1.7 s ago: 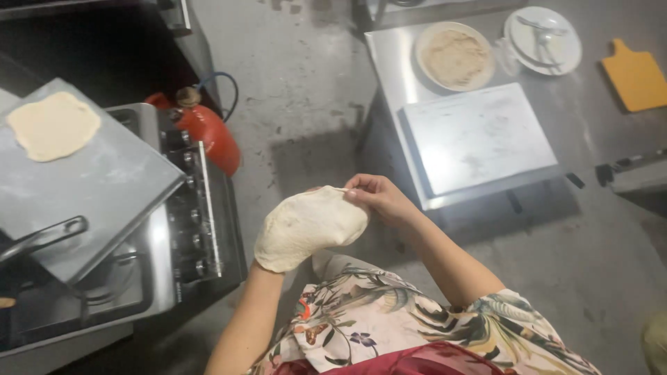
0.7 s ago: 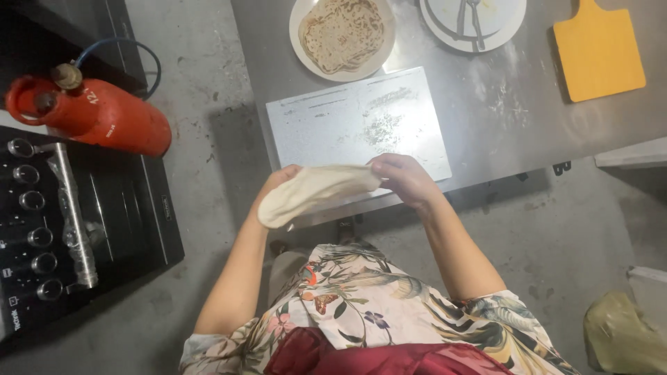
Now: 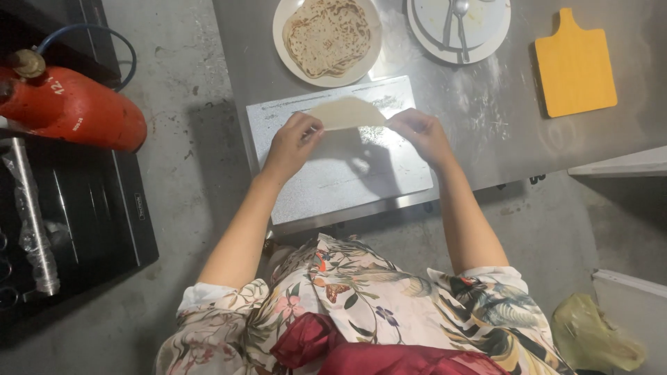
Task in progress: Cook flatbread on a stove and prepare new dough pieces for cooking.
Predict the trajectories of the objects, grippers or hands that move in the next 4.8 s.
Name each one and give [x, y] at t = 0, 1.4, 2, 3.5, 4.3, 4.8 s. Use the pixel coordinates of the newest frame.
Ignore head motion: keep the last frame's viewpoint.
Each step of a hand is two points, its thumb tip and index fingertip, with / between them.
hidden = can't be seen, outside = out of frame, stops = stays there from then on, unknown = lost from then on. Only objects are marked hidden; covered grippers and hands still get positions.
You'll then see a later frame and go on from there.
thin raw dough sheet: [347, 114] [342, 170] [341, 174] [331, 169] [337, 174] [343, 166]
left hand: [323, 136]/[320, 132] [351, 129]/[350, 130] [338, 133]/[346, 127] [366, 173]/[376, 152] [333, 144]/[329, 140] [327, 146]/[325, 144]
right hand: [392, 129]/[390, 127] [368, 150]/[366, 150] [367, 146]/[370, 143] [376, 187]/[374, 170] [347, 140]/[340, 129] [346, 121]/[345, 122]

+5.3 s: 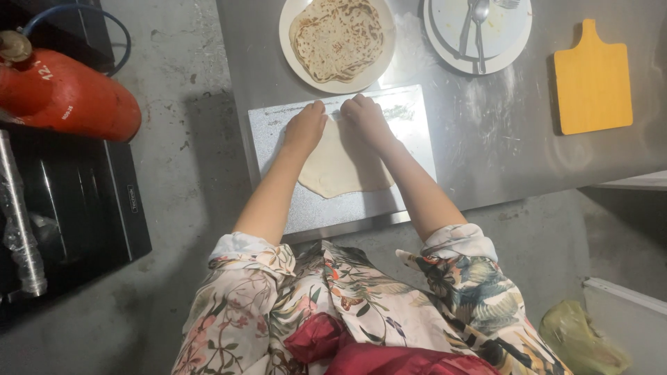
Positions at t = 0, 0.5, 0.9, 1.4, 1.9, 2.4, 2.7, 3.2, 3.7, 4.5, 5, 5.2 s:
thin raw dough sheet: [342, 158] [345, 159] [351, 155] [347, 154] [351, 143] [353, 146] [363, 152] [359, 150] [356, 146] stops
left hand: [327, 117]/[321, 113] [318, 112]/[315, 112] [317, 142]/[308, 137] [311, 132]/[305, 130] [304, 130]/[301, 134] [299, 136]/[297, 138] [330, 186]/[332, 180] [327, 184]/[335, 177] [337, 204]/[344, 181] [336, 206]/[343, 184] [369, 183]/[366, 178] [365, 184]/[366, 182]
right hand: [347, 117]/[345, 113] [348, 121]/[346, 113] [331, 157]/[327, 146] [315, 125]/[313, 121] [317, 107]/[315, 103] [352, 130]/[348, 130] [370, 190]/[368, 182] [358, 188]/[355, 180] [358, 209]/[351, 190] [369, 199]/[366, 183] [382, 185]/[378, 175] [382, 187]/[380, 176]

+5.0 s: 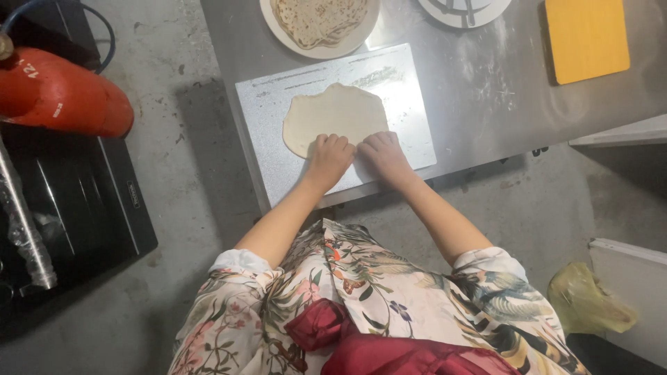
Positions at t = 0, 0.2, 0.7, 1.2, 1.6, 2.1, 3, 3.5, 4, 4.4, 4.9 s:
thin raw dough sheet: [336, 121] [333, 123] [333, 122] [325, 119] [322, 120] [322, 123] [321, 132] [320, 139] [331, 135] [329, 133] [339, 143]
left hand: [353, 158]/[350, 153] [349, 160]/[349, 158] [344, 183]/[351, 167] [356, 172]/[360, 159] [368, 108]/[378, 106] [371, 95]/[368, 97] [348, 95]/[352, 90] [343, 101]/[348, 96] [339, 85]/[339, 82] [325, 69]/[325, 66] [321, 100]/[318, 100]
right hand: [367, 159]/[361, 149] [367, 161]/[363, 149] [379, 177]/[369, 164] [369, 145]/[378, 146] [374, 148]/[382, 142] [374, 127]/[380, 118] [364, 107]/[366, 98] [359, 101]/[364, 94] [361, 103]/[359, 98] [359, 101]/[360, 94] [337, 106]/[333, 100]

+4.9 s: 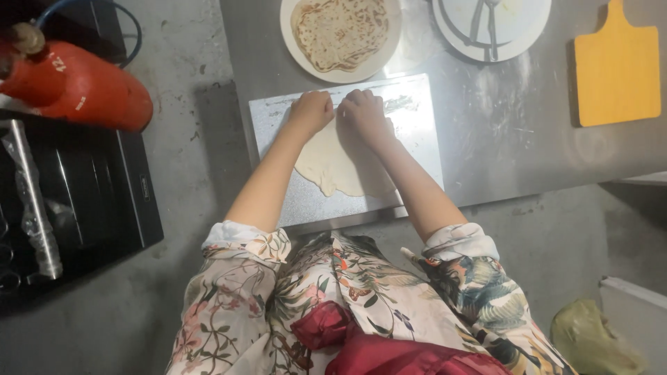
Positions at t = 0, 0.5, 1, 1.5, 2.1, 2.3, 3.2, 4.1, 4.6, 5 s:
thin raw dough sheet: [344, 153] [344, 159] [350, 156] [350, 152] [352, 149] [353, 145] [369, 141] [373, 142] [373, 142] hidden
left hand: [329, 109]/[326, 109] [314, 115]/[320, 109] [310, 127]/[304, 122] [311, 139]/[303, 134] [302, 131]/[311, 127] [294, 134]/[303, 126] [303, 166]/[312, 161] [314, 173]/[304, 147] [189, 283]/[173, 266] outside/[74, 368]
right hand: [344, 116]/[340, 110] [343, 114]/[341, 108] [327, 124]/[319, 112] [323, 112]/[323, 105] [324, 100]/[322, 97] [339, 102]/[335, 93] [379, 192]/[370, 179] [330, 143]/[329, 119] [309, 123]/[315, 99] outside

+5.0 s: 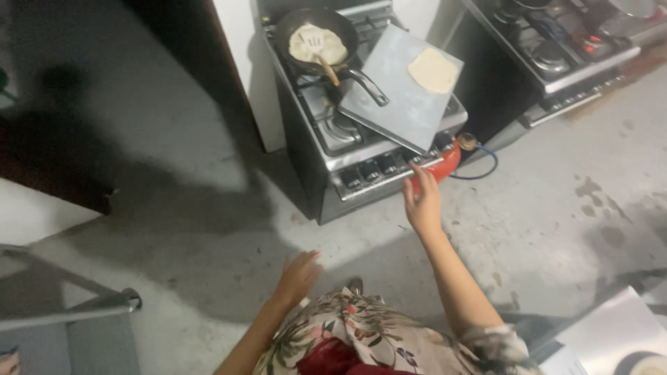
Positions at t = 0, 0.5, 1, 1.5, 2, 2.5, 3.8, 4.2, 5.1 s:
white slotted spatula with wooden handle: [324, 64] [325, 70] [355, 38] [357, 78] [363, 103] [388, 77] [373, 87] [392, 99] [391, 101]
partly cooked round flatbread: [317, 45] [317, 45] [317, 45] [317, 64] [330, 67] [339, 18] [299, 47] stops
left hand: [321, 270]/[318, 255] [265, 248]/[262, 241] [254, 247]/[253, 245] [245, 229]/[246, 227] [224, 216]/[229, 217] [220, 212]/[227, 213] [216, 210]/[223, 211] [208, 193]/[220, 194] [183, 165]/[200, 163]
right hand: [407, 182]/[415, 166] [314, 84]/[323, 69] [347, 21]/[369, 17] [347, 41]/[351, 37] [356, 100]/[361, 97] [362, 93]/[371, 91] [355, 86]/[360, 81] [368, 99]/[377, 93] [368, 103]/[378, 98]

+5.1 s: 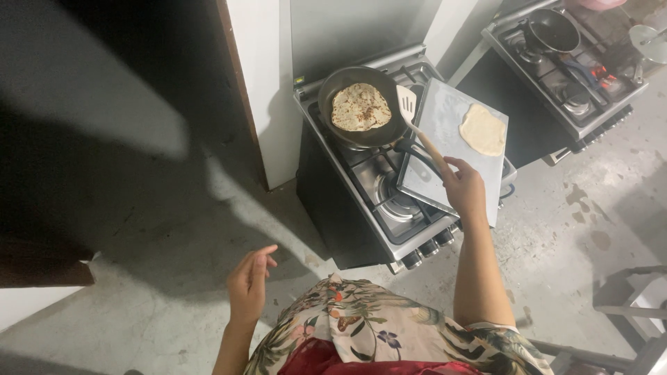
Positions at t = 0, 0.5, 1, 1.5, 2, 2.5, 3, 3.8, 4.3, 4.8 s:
white slotted spatula with wooden handle: [423, 139] [392, 134] [376, 138] [378, 123] [379, 126] [378, 127] [371, 133] [387, 122] [387, 120] [426, 147]
right hand: [442, 167]/[446, 158] [419, 155]/[420, 148] [397, 155]/[397, 150] [397, 137]/[398, 135] [392, 141]/[393, 137] [399, 139]/[400, 136] [392, 150]/[391, 146] [402, 133]/[405, 129] [403, 137]/[405, 132] [442, 173]/[446, 168]

